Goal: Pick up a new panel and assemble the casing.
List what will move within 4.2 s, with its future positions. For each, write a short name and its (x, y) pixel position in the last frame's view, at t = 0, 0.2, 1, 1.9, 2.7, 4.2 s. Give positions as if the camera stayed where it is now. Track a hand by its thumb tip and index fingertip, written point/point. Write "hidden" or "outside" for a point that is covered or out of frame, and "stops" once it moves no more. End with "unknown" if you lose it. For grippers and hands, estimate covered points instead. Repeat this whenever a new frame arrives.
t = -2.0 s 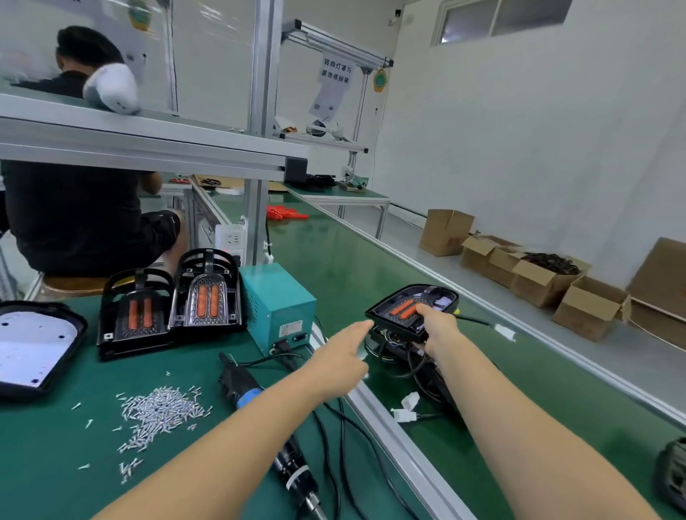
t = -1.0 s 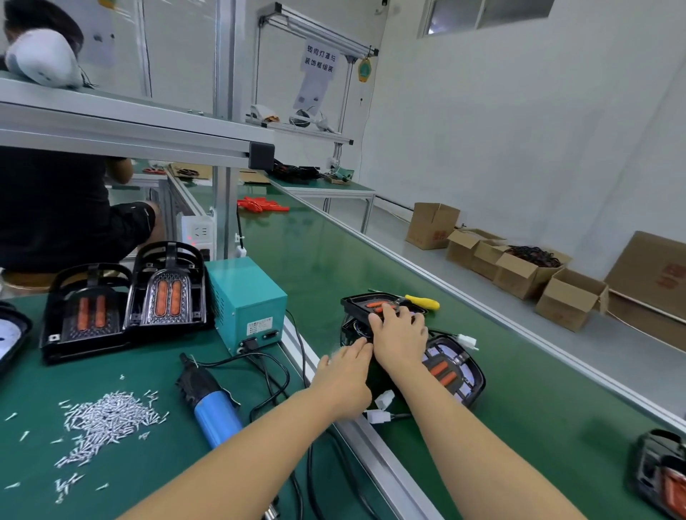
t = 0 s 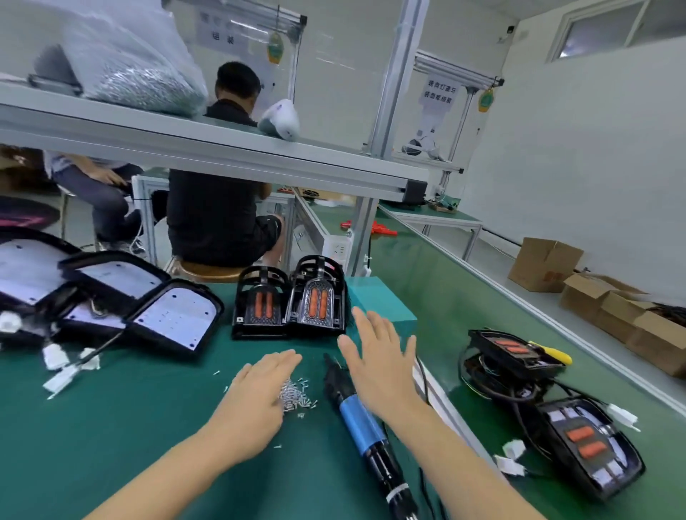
black LED panel with cable: (177, 316) (177, 316) (198, 312) (220, 311) (133, 458) (83, 477)
black LED panel with cable: (118, 277) (118, 277) (118, 277) (118, 277) (118, 277) (173, 272)
left hand: (275, 385)/(298, 339) (215, 394)/(240, 341) (57, 369)/(75, 334) (10, 392)/(25, 372) (28, 448)/(50, 423) (40, 365)/(7, 349)
right hand: (344, 332)/(354, 304) (279, 342)/(293, 310) (162, 344)/(169, 327) (195, 376)/(195, 373) (182, 286)/(172, 285) (201, 293)/(204, 292)

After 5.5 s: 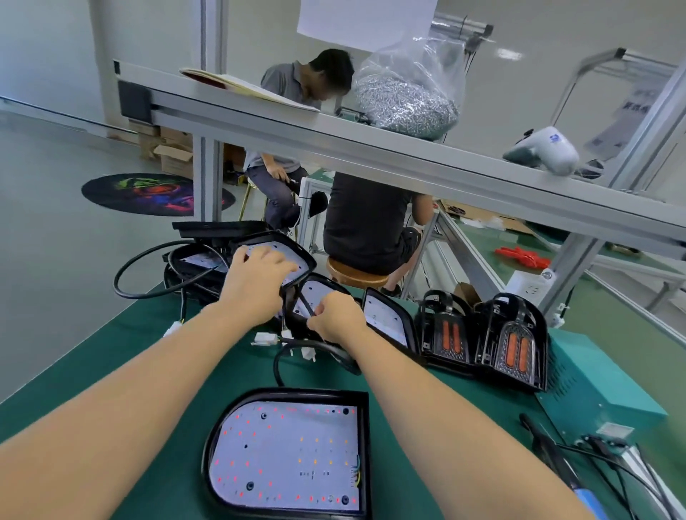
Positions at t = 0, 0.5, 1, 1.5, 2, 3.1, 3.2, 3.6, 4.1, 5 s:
black LED panel with cable: (289, 452) (288, 454) (292, 455) (295, 457) (333, 496) (348, 519) (353, 509) (337, 512) outside outside
black casing insert with orange strips: (516, 343) (516, 343) (516, 343) (516, 343) (516, 343) (521, 336) (516, 319) (384, 519) outside outside
blue and black electric screwdriver: (579, 495) (579, 495) (579, 495) (579, 495) (579, 495) (579, 495) (579, 495) (579, 495) (579, 495) (561, 492)
left hand: (274, 285)/(294, 266) (261, 282)/(272, 280) (204, 295)/(200, 253) (247, 402)/(258, 367) (257, 443)/(281, 420) (302, 432)/(298, 434) (305, 429)/(300, 430) (310, 418)/(313, 442) (325, 429)/(324, 454) (489, 466)/(501, 474)
right hand: (311, 320)/(326, 327) (367, 292)/(373, 311) (316, 311)/(330, 329) (319, 350)/(335, 367) (384, 455)/(417, 480) (484, 349)/(535, 339) (482, 339)/(530, 326) outside/(389, 445) outside/(379, 453) (563, 516)/(585, 500)

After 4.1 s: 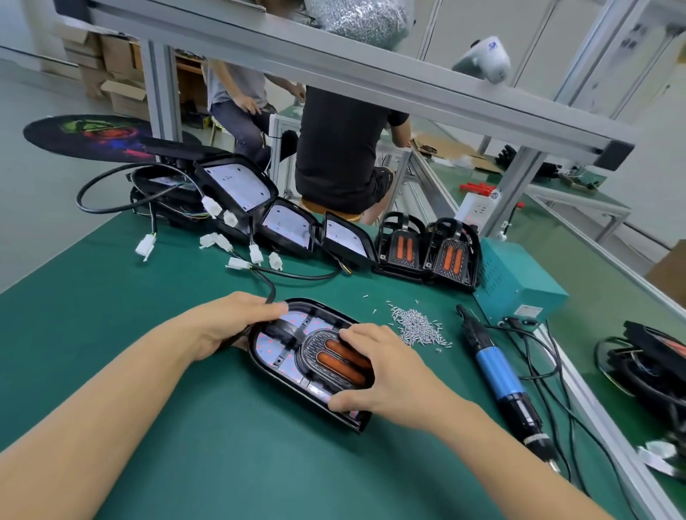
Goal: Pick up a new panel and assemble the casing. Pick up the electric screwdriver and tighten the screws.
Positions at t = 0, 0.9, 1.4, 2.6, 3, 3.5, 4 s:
black LED panel with cable: (309, 362) (327, 363) stops
blue and black electric screwdriver: (498, 373) (487, 364) (484, 363) (527, 252) (506, 243) (489, 249) (495, 244)
small silver screw: hidden hidden hidden (349, 308) (333, 302) (323, 306) (326, 298)
left hand: (288, 308)/(288, 327) (420, 329)/(430, 336) (420, 356)/(424, 359) (343, 316)/(352, 313) (328, 314)/(336, 303) (330, 309)/(338, 299) (322, 307)/(333, 298)
right hand: (322, 400)/(332, 322) (478, 368)/(497, 358) (479, 365)/(498, 356) (511, 213)/(529, 199) (476, 204)/(496, 190) (463, 214)/(480, 200) (466, 206)/(484, 191)

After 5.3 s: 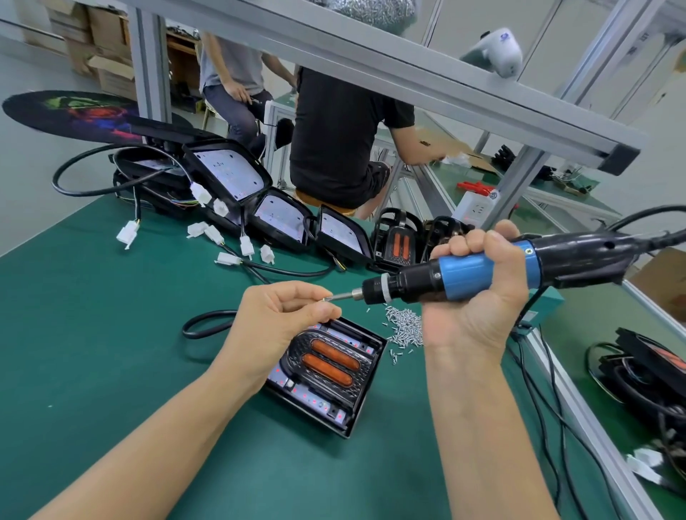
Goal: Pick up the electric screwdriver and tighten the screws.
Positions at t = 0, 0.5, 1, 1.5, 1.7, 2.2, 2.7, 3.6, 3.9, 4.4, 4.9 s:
black LED panel with cable: (319, 371) (312, 364) (316, 361) (317, 361) (317, 361) (318, 359) (320, 360) (313, 351) (324, 351) stops
blue and black electric screwdriver: (490, 270) (457, 264) (410, 255) (401, 251) (399, 252) (389, 252) (382, 255) (524, 294) (544, 314) (546, 320) (547, 327)
small silver screw: (326, 299) (319, 309) (307, 311) (303, 312) (303, 311) hidden hidden hidden hidden hidden hidden
left hand: (330, 311)/(333, 300) (285, 327)/(247, 298) (309, 360)/(266, 286) (312, 360)/(273, 288) (313, 358)/(273, 286) (314, 355)/(279, 286) (314, 355)/(280, 289) (294, 341)/(263, 283) (356, 289)/(360, 287) (372, 342)/(373, 314) (365, 318)/(370, 309)
right hand: (474, 235)/(496, 222) (434, 235)/(458, 220) (387, 231)/(407, 218) (376, 228)/(398, 214) (376, 228)/(396, 213) (363, 232)/(383, 211) (352, 241)/(374, 234) (509, 259)/(541, 250) (531, 280)/(559, 275) (533, 286)/(564, 280) (534, 293)/(563, 287)

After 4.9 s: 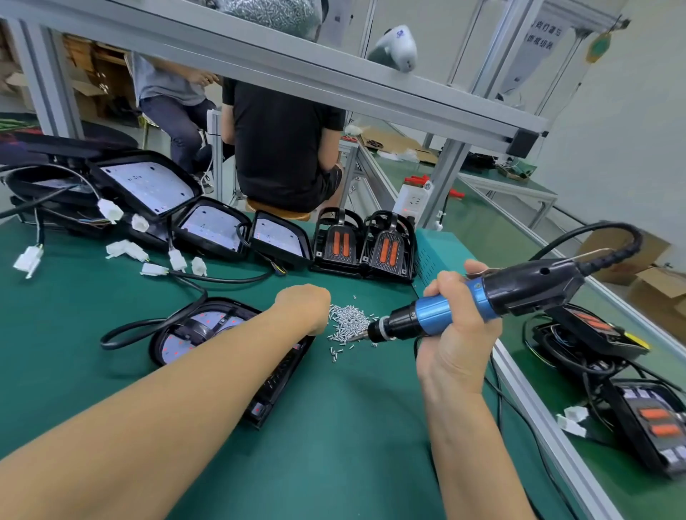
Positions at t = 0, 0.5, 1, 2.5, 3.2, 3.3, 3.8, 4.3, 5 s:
blue and black electric screwdriver: (454, 306) (463, 304) (434, 279) (379, 297) (471, 321) (473, 322) (476, 314) (455, 303) (444, 317)
left hand: (305, 320)/(310, 310) (311, 304)/(314, 311) (264, 326)/(270, 312) (269, 324)/(273, 332) (322, 336)/(329, 335) (320, 340)/(324, 335) (318, 321)/(323, 324) (309, 320)/(315, 327) (342, 349)/(343, 340)
right hand: (439, 275)/(465, 266) (448, 271)/(473, 262) (415, 242)/(443, 234) (357, 272)/(372, 271) (456, 288)/(484, 277) (459, 290)/(486, 279) (459, 282)/(485, 271) (437, 270)/(463, 259) (431, 288)/(454, 282)

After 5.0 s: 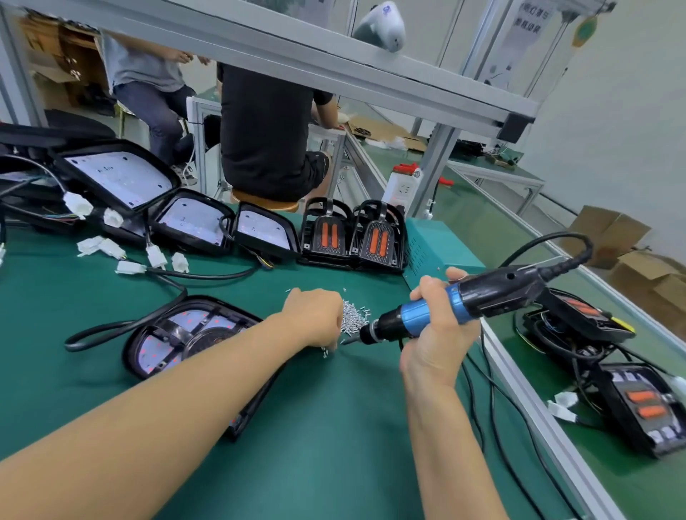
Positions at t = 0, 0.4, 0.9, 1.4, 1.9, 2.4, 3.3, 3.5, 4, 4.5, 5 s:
black LED panel with cable: (198, 348) (198, 348) (198, 348) (198, 348) (204, 371) (208, 369) (213, 362) stops
blue and black electric screwdriver: (437, 309) (447, 316) (484, 291) (409, 292) (343, 340) (368, 345) (421, 309) (417, 308) (404, 300) (428, 286) (332, 279)
left hand: (333, 343)/(333, 335) (320, 322)/(330, 330) (307, 328)/(314, 319) (241, 347)/(246, 337) (216, 361)/(219, 365) (227, 343)/(233, 351) (308, 331)/(313, 328) (307, 335)/(311, 329) (305, 335)/(310, 331) (308, 303)/(313, 312) (146, 320)/(151, 337)
right hand: (423, 279)/(446, 273) (436, 285)/(458, 280) (468, 252)/(496, 243) (387, 254)/(414, 236) (315, 312)/(340, 291) (344, 315)/(370, 289) (409, 279)/(434, 271) (405, 277)/(430, 268) (394, 271)/(416, 264) (411, 252)/(436, 243) (307, 249)/(334, 231)

